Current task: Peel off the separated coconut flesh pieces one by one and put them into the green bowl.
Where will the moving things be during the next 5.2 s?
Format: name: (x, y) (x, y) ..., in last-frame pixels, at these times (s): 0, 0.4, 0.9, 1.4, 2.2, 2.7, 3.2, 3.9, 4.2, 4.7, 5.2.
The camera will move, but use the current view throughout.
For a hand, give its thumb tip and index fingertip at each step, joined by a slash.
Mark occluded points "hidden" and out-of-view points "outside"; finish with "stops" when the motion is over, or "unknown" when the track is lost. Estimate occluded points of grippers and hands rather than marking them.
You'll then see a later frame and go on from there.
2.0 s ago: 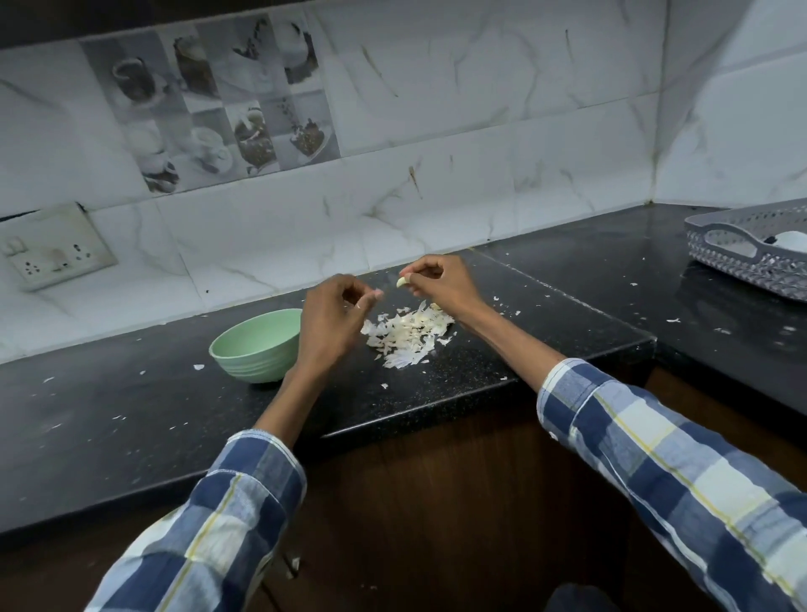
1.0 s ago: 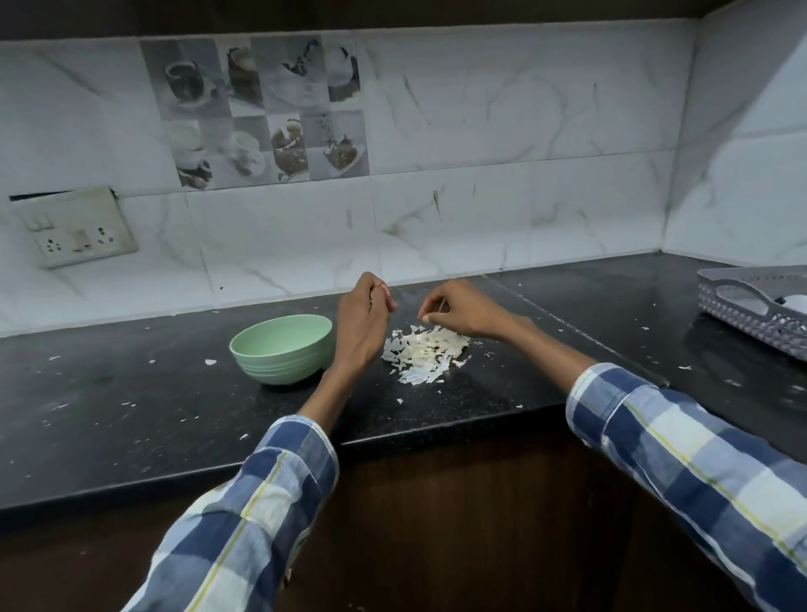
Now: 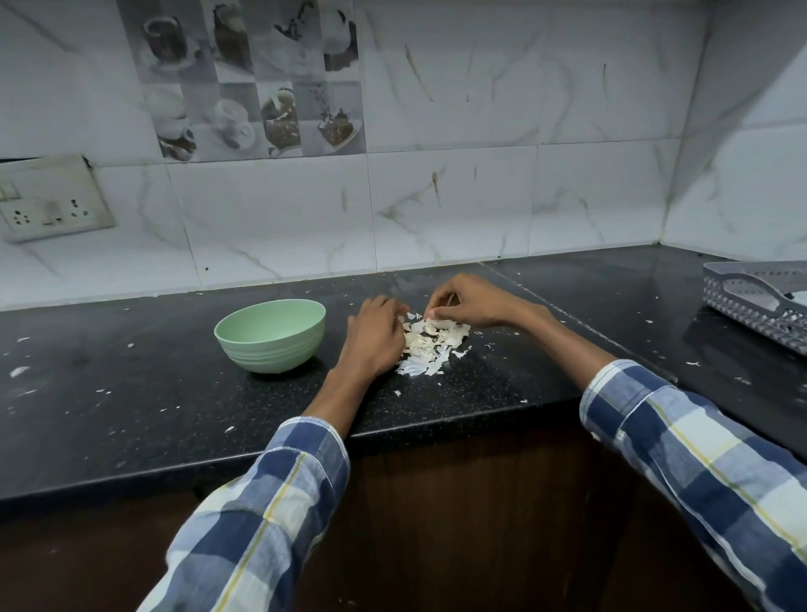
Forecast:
small pale garlic-like piece: hidden hidden hidden hidden (455, 297) (430, 308) hidden hidden hidden hidden hidden
left hand: (396, 315)/(406, 313) (392, 330)/(406, 326) (392, 322)/(405, 321) (391, 312)/(404, 308) (411, 290)/(408, 319) (419, 307)/(422, 300) (434, 314)/(429, 301) (418, 300)/(418, 308) stops
right hand: (430, 314)/(431, 318) (416, 321)/(413, 318) (419, 319)/(414, 310) (426, 307)/(430, 304) (447, 322)/(449, 303) (434, 319)/(431, 304) (426, 310)/(426, 303) (472, 328)/(473, 323) (473, 345)/(478, 339) (474, 344)/(483, 340) (486, 328)/(489, 329)

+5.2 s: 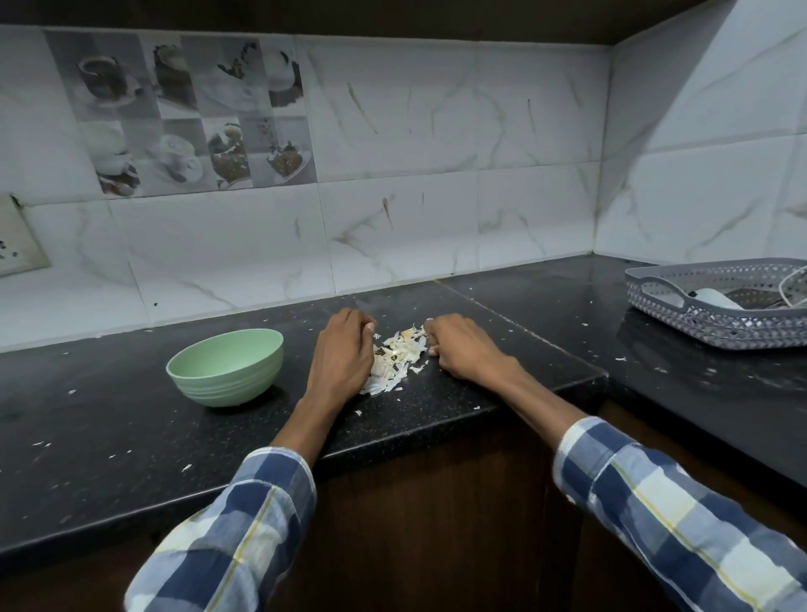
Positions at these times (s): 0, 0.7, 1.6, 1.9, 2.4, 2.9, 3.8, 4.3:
left hand: (367, 322)/(370, 330) (353, 312)/(356, 319) (356, 318)/(357, 320) (354, 317)/(356, 320) (354, 320)/(351, 325) (349, 317)/(356, 322) (356, 314)/(356, 314) (363, 317)/(362, 323)
right hand: (439, 343)/(442, 344) (361, 313)/(364, 308) (362, 319)/(363, 310) (361, 321)/(362, 314) (360, 321)/(361, 316) (370, 312)/(366, 313) stops

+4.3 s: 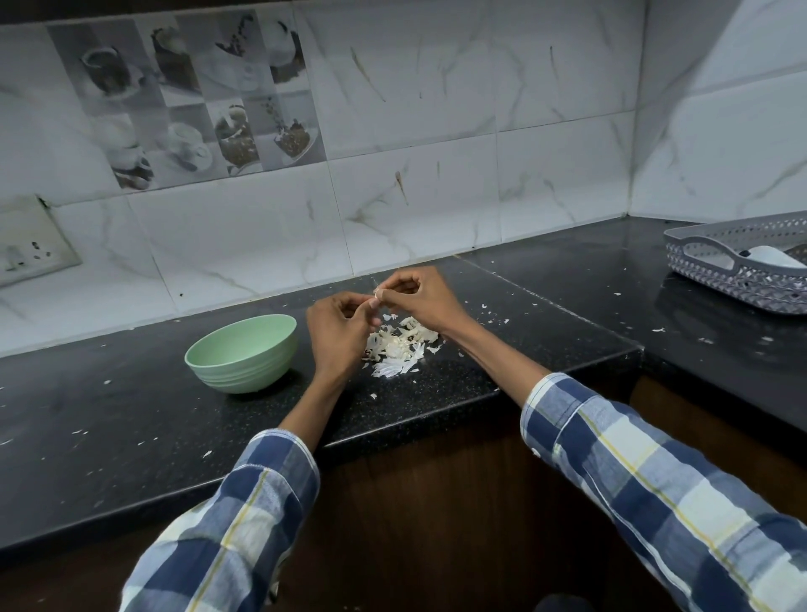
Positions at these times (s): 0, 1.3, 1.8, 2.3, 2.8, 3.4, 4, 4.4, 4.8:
left hand: (376, 297)/(376, 302) (353, 287)/(356, 309) (376, 299)/(370, 292) (368, 292)/(366, 285) (374, 290)/(370, 292) (376, 296)/(367, 307) (376, 291)/(373, 300) (384, 293)/(378, 290) (385, 296)/(382, 289)

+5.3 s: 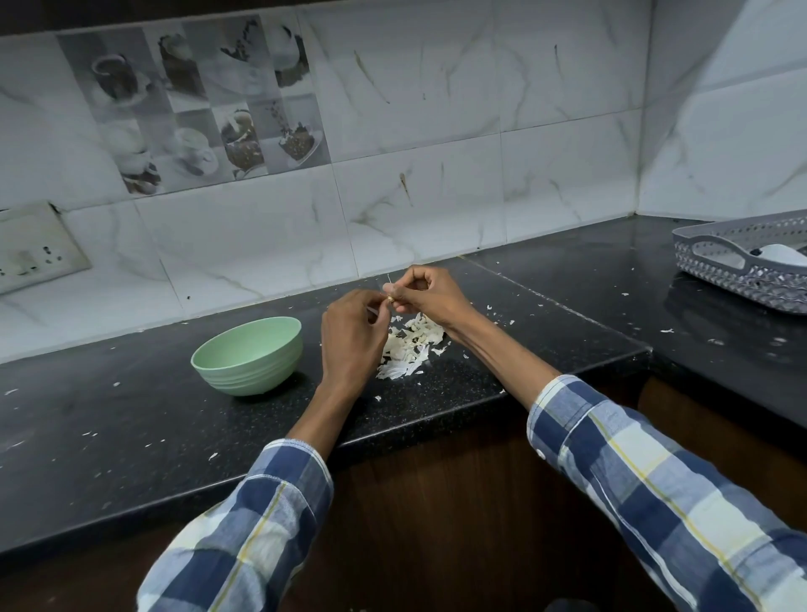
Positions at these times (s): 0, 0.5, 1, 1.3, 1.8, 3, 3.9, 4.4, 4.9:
left hand: (387, 300)/(387, 299) (380, 300)/(378, 302) (371, 291)/(370, 300) (361, 294)/(368, 302) (383, 294)/(382, 301) (365, 290)/(370, 308) (382, 294)/(379, 297) (380, 297)/(380, 302) (378, 295)/(376, 305)
right hand: (387, 291)/(395, 294) (385, 293)/(387, 290) (386, 291)/(383, 291) (390, 290)/(387, 289) (387, 294)/(389, 288) (393, 292)/(391, 276) (389, 297)/(388, 289) (388, 297)/(387, 288) (387, 296)/(384, 296)

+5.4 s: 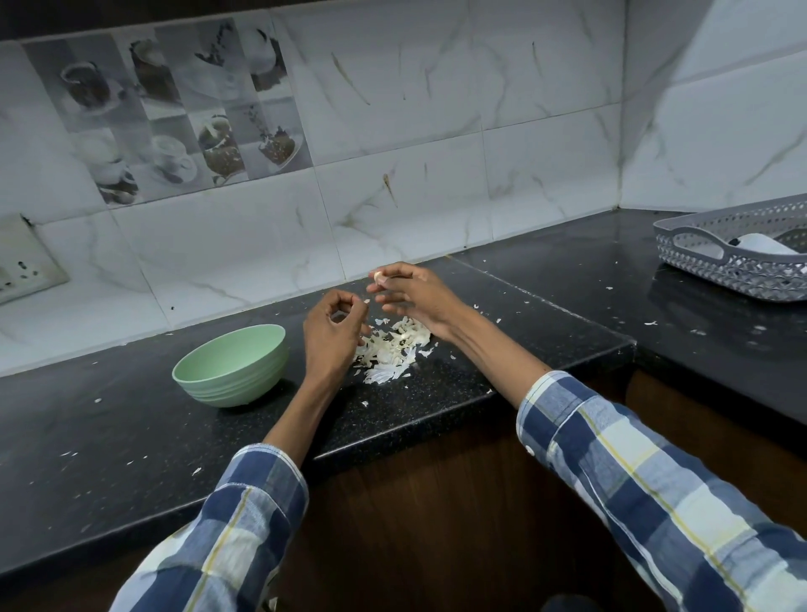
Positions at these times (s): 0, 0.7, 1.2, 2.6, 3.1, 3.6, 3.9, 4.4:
small pale garlic-like piece: (378, 275) (368, 299) (366, 302) (374, 302) (360, 315) (354, 309) stops
left hand: (361, 304)/(361, 310) (363, 295)/(362, 295) (362, 297)/(362, 299) (346, 307)/(357, 319) (348, 315)/(347, 309) (348, 316)/(348, 311) (346, 317)/(349, 310) (356, 310)/(355, 311)
right hand: (378, 286)/(372, 279) (371, 307)/(377, 297) (365, 306)/(372, 299) (379, 295)/(373, 302) (362, 314)/(359, 313) (354, 308)/(361, 313) stops

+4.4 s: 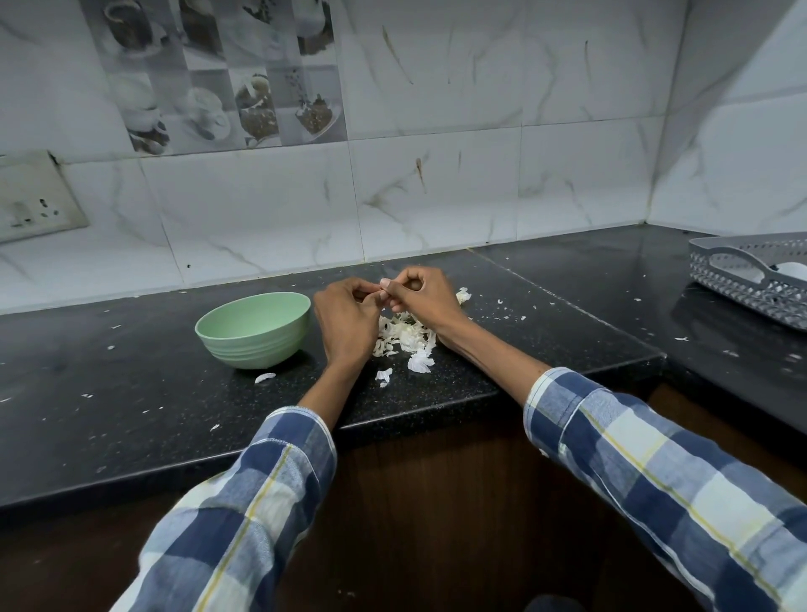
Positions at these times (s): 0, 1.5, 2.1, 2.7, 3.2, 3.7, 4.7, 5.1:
small pale garlic-like piece: (383, 284) (382, 293) (381, 294) (385, 283) (385, 284) (386, 281) (403, 267) (392, 273)
left hand: (384, 289)/(382, 290) (377, 296)/(375, 292) (371, 293)/(369, 290) (380, 279)/(380, 292) (376, 275)/(379, 295) (378, 272)/(379, 296) (374, 274)/(378, 301) (370, 279)/(372, 274)
right hand: (383, 285)/(388, 295) (392, 294)/(390, 292) (391, 295)/(389, 294) (387, 283)/(391, 288) (389, 288)/(384, 287) (392, 282)/(386, 282) (411, 263)/(390, 269) (387, 276)/(392, 271)

